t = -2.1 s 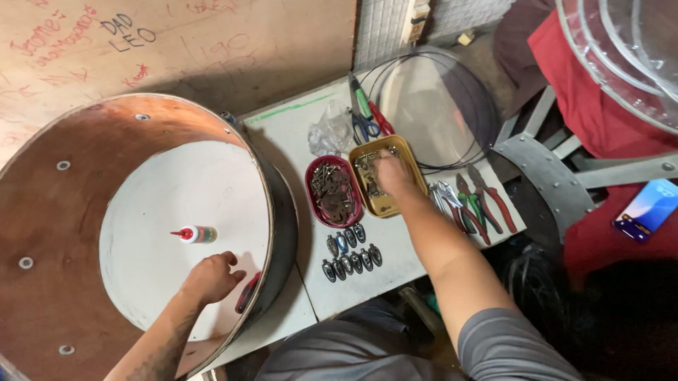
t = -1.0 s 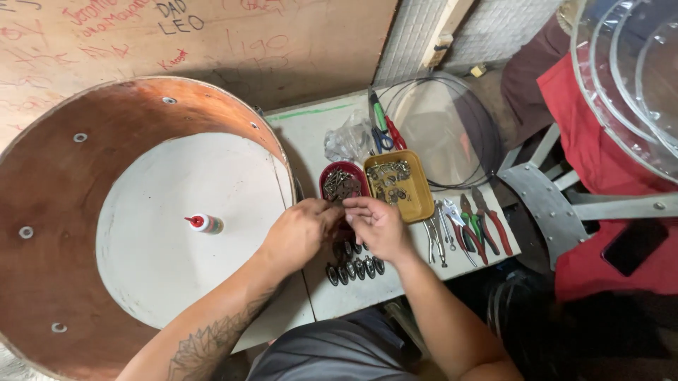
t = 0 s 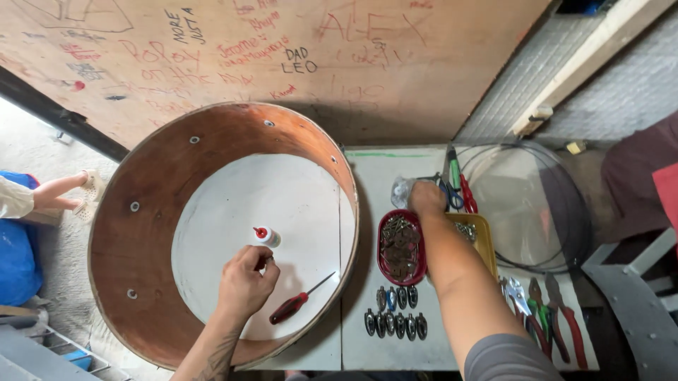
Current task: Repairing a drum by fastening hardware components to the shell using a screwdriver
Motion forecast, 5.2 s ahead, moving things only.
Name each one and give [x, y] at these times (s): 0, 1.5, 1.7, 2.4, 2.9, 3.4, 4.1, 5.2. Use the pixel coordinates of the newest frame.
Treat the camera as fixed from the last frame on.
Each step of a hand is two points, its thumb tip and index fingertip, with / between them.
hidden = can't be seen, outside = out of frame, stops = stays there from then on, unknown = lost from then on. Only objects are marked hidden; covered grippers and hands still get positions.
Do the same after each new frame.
small metal screw: hidden hidden hidden hidden hidden [283, 263] [357, 288] hidden
silver metal washer: hidden hidden hidden hidden hidden [433, 188] [363, 288] hidden
left hand: [267, 265]/[269, 258] [270, 263]/[268, 256] [269, 263]/[268, 256] [267, 265]/[266, 258] [272, 265]/[271, 259] [291, 270]/[291, 259] [354, 290]/[358, 281] [335, 261]/[333, 259]
right hand: [420, 197]/[418, 196] [421, 201]/[425, 199] [415, 200]/[419, 200] [411, 199]/[414, 200] [418, 195]/[420, 192] [437, 191]/[442, 186] [367, 291]/[369, 278] [350, 286]/[338, 262]

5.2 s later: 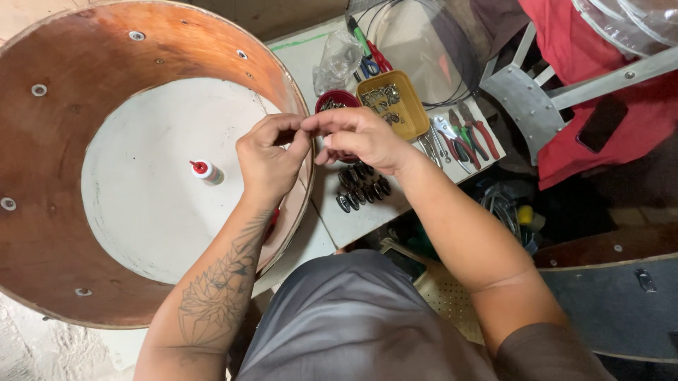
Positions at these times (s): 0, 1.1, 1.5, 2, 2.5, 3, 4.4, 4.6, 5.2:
chrome drum lug: [367, 165] [367, 165] [367, 165] [367, 165] [375, 166] [424, 165] [426, 168] [426, 169] [409, 195]
small metal screw: hidden [286, 132] [280, 154] [274, 174] [270, 189] stops
silver metal washer: hidden [287, 132] [281, 154] [275, 174] [270, 189] stops
left hand: [304, 128]/[301, 125] [278, 130]/[281, 122] [262, 160]/[259, 164] [268, 189]/[262, 192] [216, 210]/[186, 206] [222, 174]/[193, 154] [222, 180]/[200, 165] stops
right hand: [329, 142]/[307, 127] [391, 146]/[391, 137] [380, 187]/[377, 180] [377, 173]/[376, 170] [376, 169]/[379, 161] [433, 172]/[416, 153] [435, 173]/[411, 156] [436, 176]/[414, 157] [410, 208]/[414, 185]

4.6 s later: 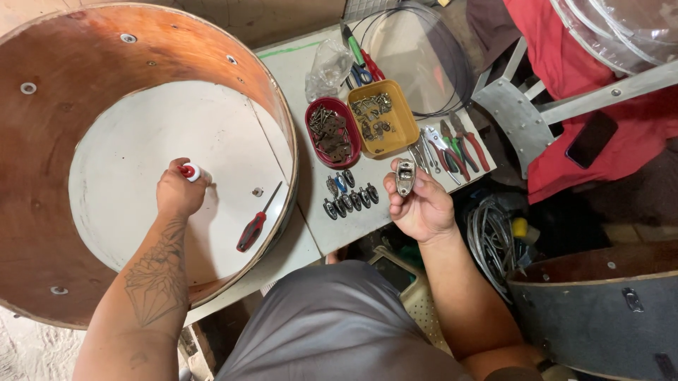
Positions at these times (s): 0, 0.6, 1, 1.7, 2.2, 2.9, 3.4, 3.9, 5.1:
white glue bottle with red nozzle: [193, 174] [192, 173] [193, 174] [188, 168] [272, 170] [278, 187] [281, 186] [272, 184] [197, 173]
chrome drum lug: [405, 178] [384, 203] [375, 203] [374, 191] [359, 182] [347, 190] [346, 190] [345, 185] [371, 183]
left hand: [206, 181]/[187, 165] [205, 180]/[187, 165] [205, 183]/[187, 166] [203, 171]/[183, 165] [272, 186]/[277, 147] [274, 186]/[289, 174] [279, 186]/[290, 174] [264, 191]/[273, 166] [260, 198]/[253, 192]
right hand: [414, 185]/[393, 165] [385, 217]/[389, 194] [372, 217]/[374, 194] [372, 204]/[377, 180] [363, 194]/[365, 172] [349, 203]/[354, 182] [348, 203]/[353, 182] [349, 198]/[354, 177] [376, 196]/[382, 175]

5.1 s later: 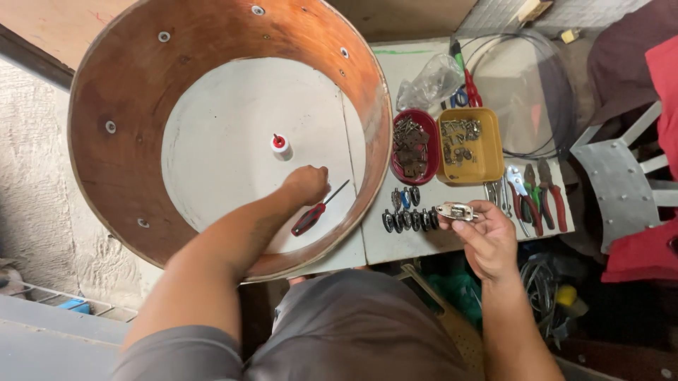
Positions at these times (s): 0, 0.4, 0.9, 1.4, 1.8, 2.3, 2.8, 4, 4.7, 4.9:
chrome drum lug: [457, 212] [464, 218] [456, 211] [454, 213] [443, 203] [408, 154] [409, 152] [404, 142] stops
left hand: [325, 188]/[320, 179] [338, 173]/[334, 172] [375, 148]/[380, 141] [376, 145]/[375, 135] [406, 155]/[379, 125] [398, 156]/[379, 129] [412, 153]/[382, 126] [377, 142]/[374, 144] stops
right hand: [456, 225]/[469, 206] [467, 231]/[476, 211] [459, 225]/[468, 204] [455, 225]/[464, 206] [441, 212]/[453, 195] [402, 163]/[415, 145] [403, 155]/[411, 145] [402, 152]/[406, 134] stops

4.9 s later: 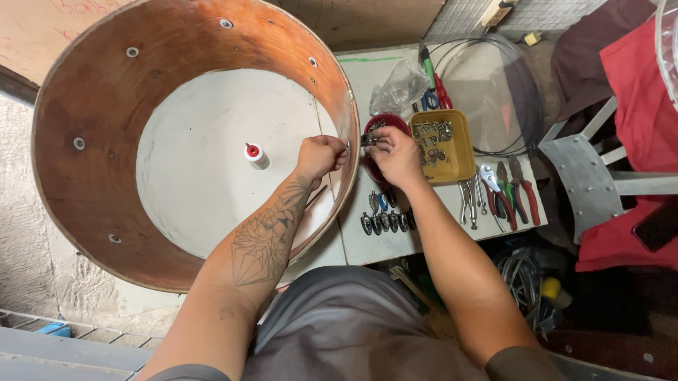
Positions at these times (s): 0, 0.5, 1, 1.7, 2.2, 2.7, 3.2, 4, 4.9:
red and black screwdriver: [312, 200] [312, 200] [312, 200] [312, 200] [312, 200] [312, 200] [312, 200] [312, 200] [297, 165]
left hand: [345, 142]/[345, 145] [344, 142]/[343, 146] [344, 142]/[342, 144] [342, 143]/[339, 140] [345, 141]/[346, 148] [347, 147]/[345, 144] [347, 142]/[346, 148] [307, 222]/[293, 205] [285, 184]/[285, 173]
right hand: [370, 150]/[374, 132] [370, 149]/[372, 130] [371, 150]/[374, 130] [367, 148]/[367, 132] [367, 149]/[366, 132] [367, 148]/[367, 132] [367, 147]/[367, 131] [365, 150]/[366, 132] [335, 182]/[369, 136]

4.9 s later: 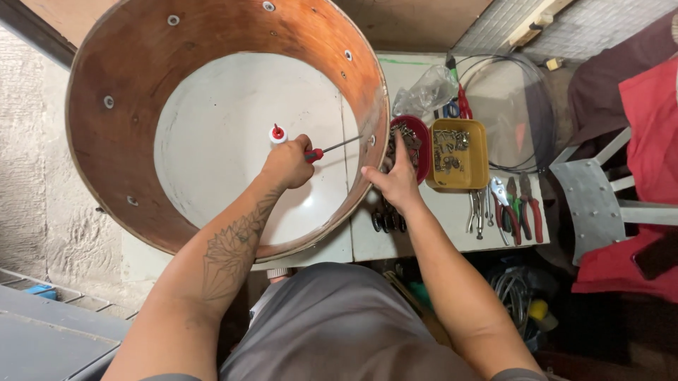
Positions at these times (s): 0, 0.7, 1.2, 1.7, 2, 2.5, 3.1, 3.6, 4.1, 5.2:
red and black screwdriver: [319, 152] [323, 154] [322, 139] [321, 148] [294, 175] [297, 143] [318, 149] [321, 147] [323, 149] [319, 141]
left hand: [306, 169]/[306, 158] [306, 169]/[311, 157] [320, 138]/[311, 135] [311, 155]/[309, 152] [284, 179]/[283, 180] [294, 147]/[289, 143] [309, 162]/[316, 146] [311, 161]/[318, 141] [306, 164]/[321, 144] [284, 117]/[293, 138]

